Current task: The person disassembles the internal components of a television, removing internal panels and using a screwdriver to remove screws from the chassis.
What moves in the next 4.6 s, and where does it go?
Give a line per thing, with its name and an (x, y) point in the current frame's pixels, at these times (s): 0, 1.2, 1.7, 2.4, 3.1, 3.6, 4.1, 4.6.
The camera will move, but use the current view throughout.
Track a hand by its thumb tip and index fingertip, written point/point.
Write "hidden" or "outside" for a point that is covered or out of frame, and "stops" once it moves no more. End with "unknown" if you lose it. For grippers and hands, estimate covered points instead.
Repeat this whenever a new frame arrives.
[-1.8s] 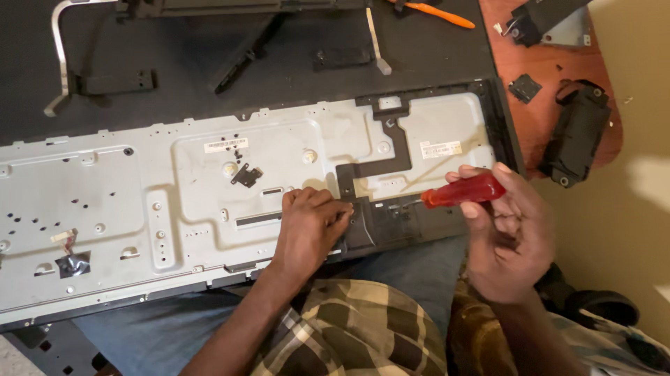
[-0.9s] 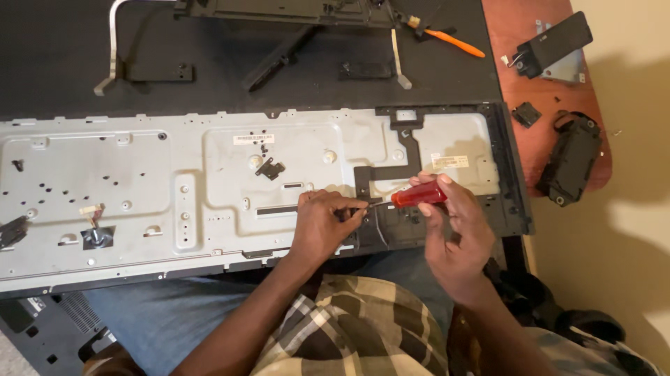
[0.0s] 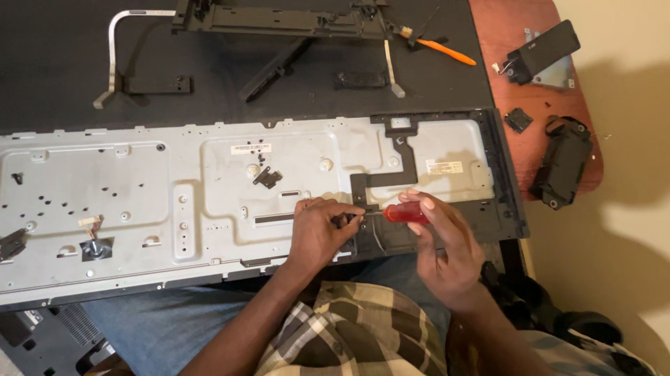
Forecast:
red-handled screwdriver: (400, 213) (394, 218) (399, 207) (395, 198) (393, 199) (405, 200) (389, 201) (397, 202)
left hand: (359, 222)/(361, 213) (361, 221)/(359, 212) (363, 222)/(360, 212) (365, 224)/(361, 212) (352, 222)/(355, 201) (354, 223)/(358, 203) (370, 267)/(361, 190) (372, 268)/(360, 186)
right hand: (414, 224)/(425, 202) (404, 231)/(405, 207) (406, 215)/(425, 192) (394, 208)/(415, 191) (391, 215)/(406, 196) (384, 210)/(419, 188) (382, 214)/(406, 199) (386, 218)/(417, 195)

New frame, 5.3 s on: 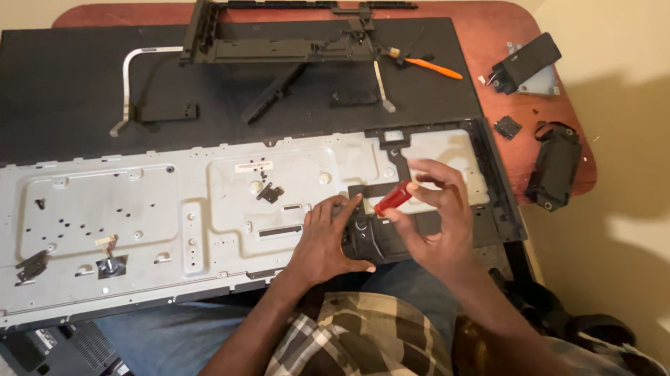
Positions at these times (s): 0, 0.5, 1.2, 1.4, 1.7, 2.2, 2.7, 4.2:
red-handled screwdriver: (390, 201) (390, 215) (394, 206) (389, 201) (395, 198) (392, 202) (395, 199) (477, 191)
left hand: (372, 273)/(357, 195) (373, 273)/(359, 198) (373, 272)/(360, 201) (371, 271)/(359, 200) (371, 272)/(359, 202) (373, 270)/(360, 202) (373, 272)/(359, 203) (305, 183)/(302, 182)
right hand: (393, 210)/(415, 193) (376, 221)/(399, 206) (385, 206)/(407, 193) (392, 215)/(406, 196) (394, 212)/(411, 194) (385, 214)/(405, 191) (387, 208)/(403, 185) (482, 196)/(546, 174)

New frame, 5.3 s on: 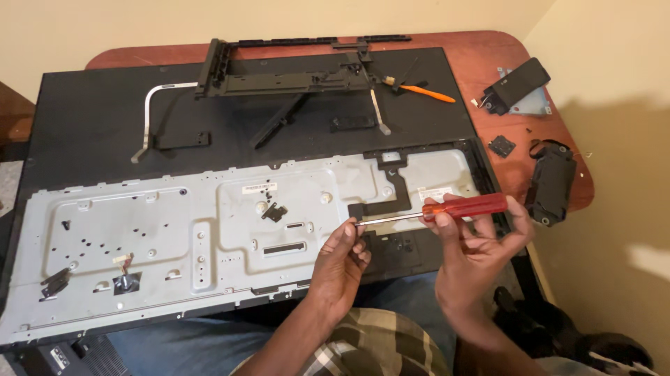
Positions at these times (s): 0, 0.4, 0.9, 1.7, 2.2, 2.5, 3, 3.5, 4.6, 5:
red-handled screwdriver: (440, 211) (437, 209) (437, 204) (452, 149) (418, 135) (412, 130) (385, 118) (383, 112) (387, 126) (384, 119)
small black screw: (356, 223) (355, 223) (362, 221) (387, 158) (367, 140) (365, 138) (352, 135) (356, 136) hidden hidden
left hand: (348, 228)/(355, 224) (349, 230)/(353, 223) (358, 225)/(359, 218) (366, 159)/(363, 152) (359, 151)/(355, 151) (357, 154)/(354, 152) (356, 153)/(352, 153) (357, 155)/(353, 154) (192, 259)/(203, 259) (235, 223)/(232, 216)
right hand: (444, 216)/(502, 200) (439, 218)/(499, 201) (444, 209)/(488, 194) (452, 153)/(497, 139) (415, 142)/(456, 126) (406, 142)/(436, 119) (390, 129)/(410, 106) (385, 126)/(405, 103) (380, 112)/(405, 103) (376, 115)/(401, 103)

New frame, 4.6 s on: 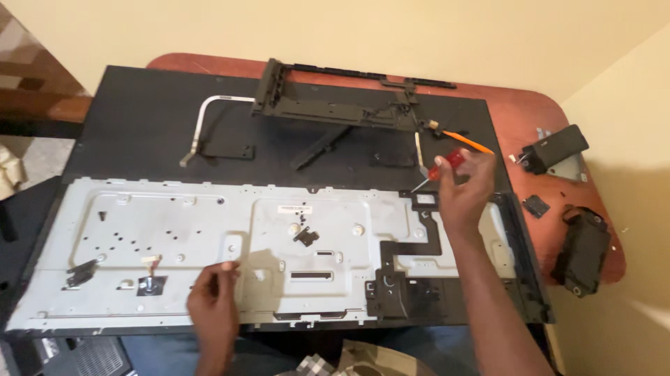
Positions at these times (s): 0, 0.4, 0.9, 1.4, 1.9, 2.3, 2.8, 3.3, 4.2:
red-handled screwdriver: (441, 169) (439, 163) (453, 168) (457, 171) (453, 163) (446, 162) (511, 180) (477, 279) (480, 284)
left hand: (227, 267)/(236, 268) (276, 239)/(273, 231) (303, 224)/(307, 217) (301, 215)/(299, 211) (313, 224)/(310, 212) (320, 243)/(318, 237) (325, 242)/(336, 231) (370, 259)/(382, 252) (373, 260)/(378, 252)
right hand: (436, 156)/(461, 151) (431, 158)/(459, 151) (449, 158)/(464, 152) (450, 173)/(468, 161) (453, 166)/(465, 143) (442, 165)/(459, 143) (535, 186)/(582, 173) (506, 296)/(545, 291) (515, 301)/(556, 297)

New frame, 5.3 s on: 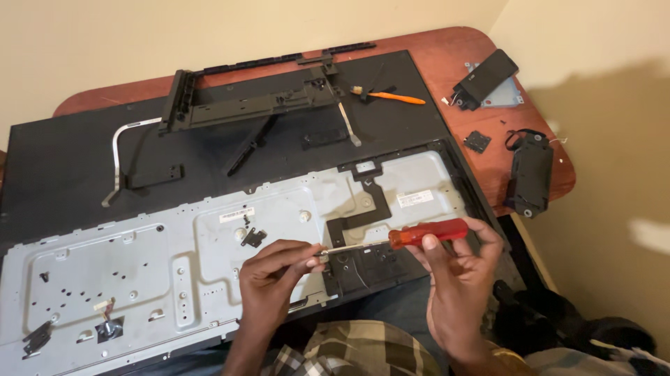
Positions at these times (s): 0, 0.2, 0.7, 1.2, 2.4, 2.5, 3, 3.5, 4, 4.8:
red-handled screwdriver: (406, 238) (405, 237) (451, 145) (423, 123) (437, 127) (440, 126) (426, 129) (424, 128) (410, 119) (410, 114)
small black screw: (320, 253) (327, 259) (397, 163) (390, 149) hidden hidden hidden hidden hidden hidden
left hand: (313, 260)/(316, 246) (319, 268)/(323, 254) (336, 283)/(301, 228) (332, 274)/(310, 234) (381, 161)/(376, 149) (381, 161)/(376, 152) (378, 160)/(371, 152) stops
right hand: (433, 240)/(464, 219) (425, 240)/(453, 218) (456, 149)/(496, 124) (423, 124)/(444, 96) (442, 132)/(474, 108) (443, 132)/(477, 108) (428, 136)/(456, 113) (426, 134)/(452, 110) (416, 124)/(425, 96) (409, 105)/(427, 91)

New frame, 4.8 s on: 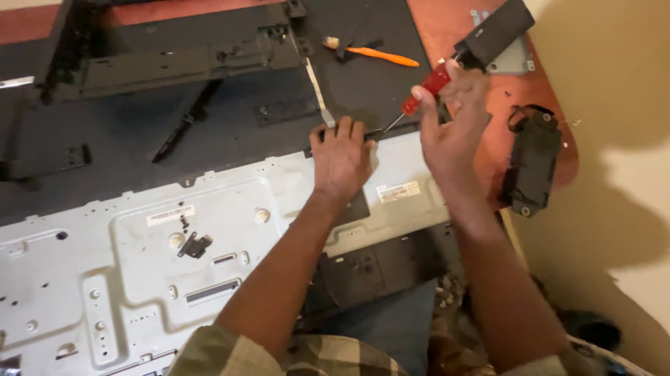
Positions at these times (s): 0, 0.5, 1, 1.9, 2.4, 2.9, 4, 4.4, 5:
red-handled screwdriver: (419, 96) (414, 92) (411, 107) (407, 80) (488, 111) (546, 229) hidden hidden (618, 239)
small black screw: hidden hidden hidden hidden (406, 147) (460, 232) hidden hidden (494, 215)
left hand: (368, 144)/(357, 132) (371, 143)/(360, 131) (367, 140)/(359, 129) (367, 140)/(360, 125) (369, 143)/(361, 127) (387, 135)/(360, 109) (411, 127)/(358, 87) (410, 124)/(358, 84) (443, 253)/(433, 186)
right hand: (419, 83)/(446, 65) (414, 88)/(440, 72) (412, 117)/(439, 93) (391, 93)/(422, 54) (500, 102)/(553, 81) (579, 232)/(613, 228) (540, 146)/(565, 144) (572, 191)/(603, 194) outside

